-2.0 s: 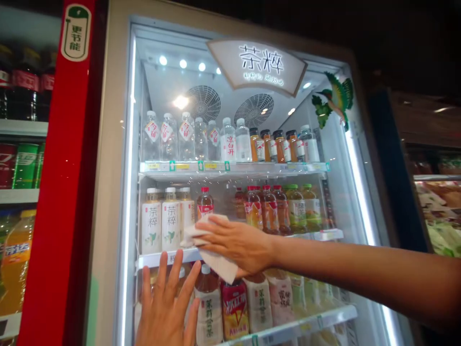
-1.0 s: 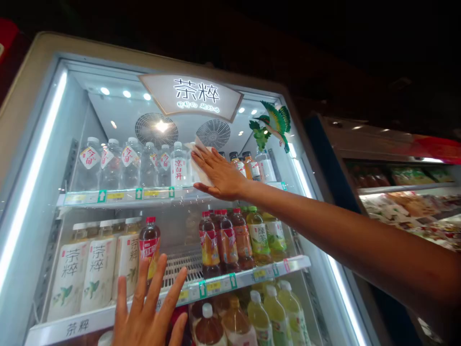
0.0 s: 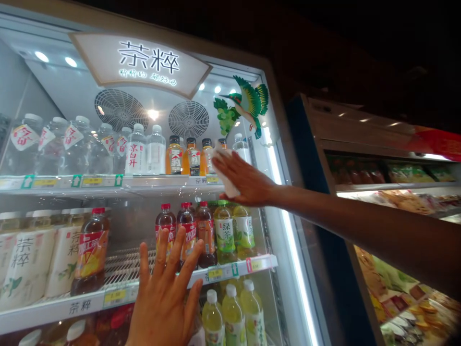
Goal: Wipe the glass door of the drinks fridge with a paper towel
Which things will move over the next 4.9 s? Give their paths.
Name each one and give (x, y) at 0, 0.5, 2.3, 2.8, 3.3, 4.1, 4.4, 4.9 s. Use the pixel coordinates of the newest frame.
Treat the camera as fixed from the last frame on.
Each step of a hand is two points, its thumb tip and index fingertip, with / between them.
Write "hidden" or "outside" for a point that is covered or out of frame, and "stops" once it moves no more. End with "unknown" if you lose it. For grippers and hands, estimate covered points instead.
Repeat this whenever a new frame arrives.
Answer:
white paper towel: (227, 173) (236, 167) outside outside outside outside outside outside
right hand: (218, 204)/(209, 162) (220, 204)/(220, 162) outside outside outside outside outside outside

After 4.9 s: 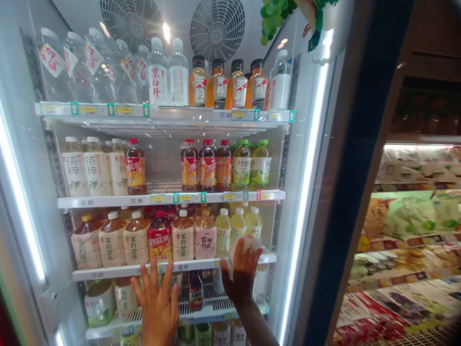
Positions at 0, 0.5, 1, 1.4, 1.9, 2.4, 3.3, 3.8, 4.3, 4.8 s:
white paper towel: (242, 256) (193, 278) (119, 301) (104, 281) (91, 216) (104, 138) (187, 141) (236, 130) (271, 114) (238, 180)
left hand: (171, 286)/(170, 266) (128, 286)/(121, 269) (82, 301)/(74, 280) (70, 293)/(55, 278) (72, 234)/(54, 213) (86, 207)/(61, 182) (159, 182)/(152, 154) (205, 176)/(210, 147) (215, 178)/(222, 150) (212, 185)/(216, 158)
right hand: (224, 262)/(241, 247) (180, 281)/(187, 265) (117, 307)/(108, 285) (102, 282)/(89, 268) (80, 225)/(80, 201) (94, 167)/(83, 132) (179, 162)/(174, 117) (219, 163)/(218, 121) (239, 155)/(250, 109) (230, 203)/(231, 158)

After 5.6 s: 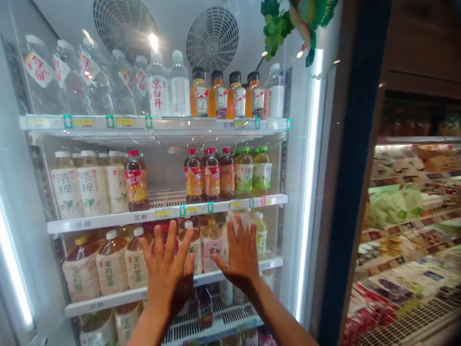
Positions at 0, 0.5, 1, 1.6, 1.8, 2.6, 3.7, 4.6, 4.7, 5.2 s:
white paper towel: (236, 234) (215, 243) (163, 264) (118, 304) (117, 298) (188, 276) (300, 239) (264, 255) (235, 273) (158, 272)
left hand: (190, 249)/(191, 227) (154, 288)/(151, 266) (110, 303)/(100, 279) (78, 322)/(59, 300) (73, 325)/(55, 304) (149, 300)/(144, 279) (244, 275)/(254, 255) (189, 283)/(191, 262) (179, 286)/(180, 264) (112, 302)/(102, 279)
right hand: (211, 243)/(229, 212) (186, 269)/(209, 238) (137, 288)/(157, 255) (88, 328)/(110, 287) (85, 330)/(107, 286) (165, 304)/(180, 266) (273, 257)/(291, 235) (239, 258)/(264, 241) (211, 273)/(234, 248) (140, 286)/(146, 259)

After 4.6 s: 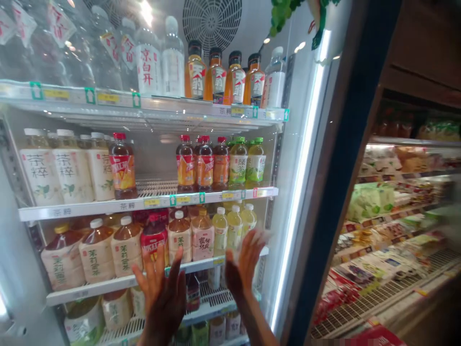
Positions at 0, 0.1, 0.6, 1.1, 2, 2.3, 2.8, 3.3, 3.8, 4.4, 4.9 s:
white paper towel: (252, 245) (223, 263) (145, 262) (89, 246) (77, 244) (117, 232) (180, 225) (223, 249) (237, 257) (211, 179) (142, 183)
left hand: (176, 272)/(179, 252) (166, 275)/(168, 254) (94, 292)/(81, 270) (44, 315)/(18, 294) (47, 316)/(13, 298) (78, 299)/(51, 281) (140, 272)/(132, 252) (188, 259)/(190, 239) (183, 260)/(183, 241) (115, 230)/(109, 207) (67, 212)/(43, 181)
right hand: (227, 248)/(253, 231) (199, 262)/(224, 239) (125, 276)/(132, 248) (84, 267)/(71, 234) (65, 266)/(62, 235) (103, 253)/(103, 225) (166, 242)/(173, 218) (206, 249)/(216, 226) (223, 255)/(234, 237) (185, 209)/(200, 173) (121, 221)/(125, 170)

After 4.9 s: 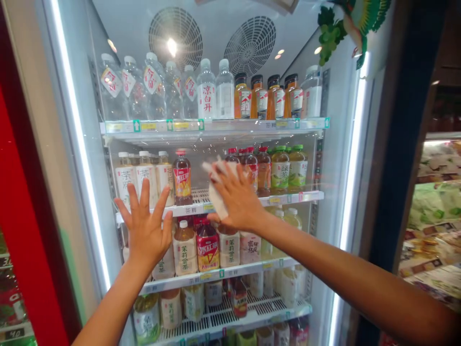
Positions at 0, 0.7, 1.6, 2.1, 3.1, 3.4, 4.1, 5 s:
white paper towel: (220, 188) (173, 186) (248, 167) (281, 200) (280, 204) (268, 243) (205, 246) (194, 253)
left hand: (168, 212)/(168, 188) (140, 216)/(133, 190) (198, 209)/(201, 184) unknown
right hand: (205, 220)/(207, 178) (165, 221)/(151, 185) (228, 201)/(229, 163) (270, 222)/(272, 182) (261, 225)/(268, 194) (244, 253)/(256, 225) (183, 271)/(202, 235) (184, 264)/(186, 239)

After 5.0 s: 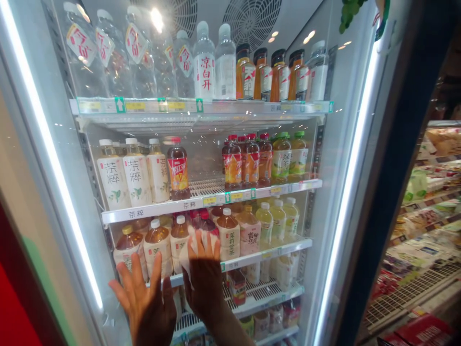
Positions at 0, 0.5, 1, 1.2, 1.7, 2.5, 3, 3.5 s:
white paper towel: (196, 255) (251, 270) (301, 250) (316, 209) (318, 240) (243, 272) (188, 314) (178, 329)
left hand: (163, 281)/(157, 258) (215, 264)/(217, 243) (262, 254)/(273, 232) (274, 251)/(287, 230) (275, 254)/(288, 232) (191, 296)/(192, 276) (158, 319)/(159, 292) (148, 325)/(145, 306)
right hand: (185, 267)/(187, 240) (235, 269)/(243, 246) (281, 252)/(296, 230) (295, 227)/(316, 205) (296, 250)/(314, 229) (224, 286)/(237, 262) (179, 323)/(180, 295) (171, 327)/(169, 297)

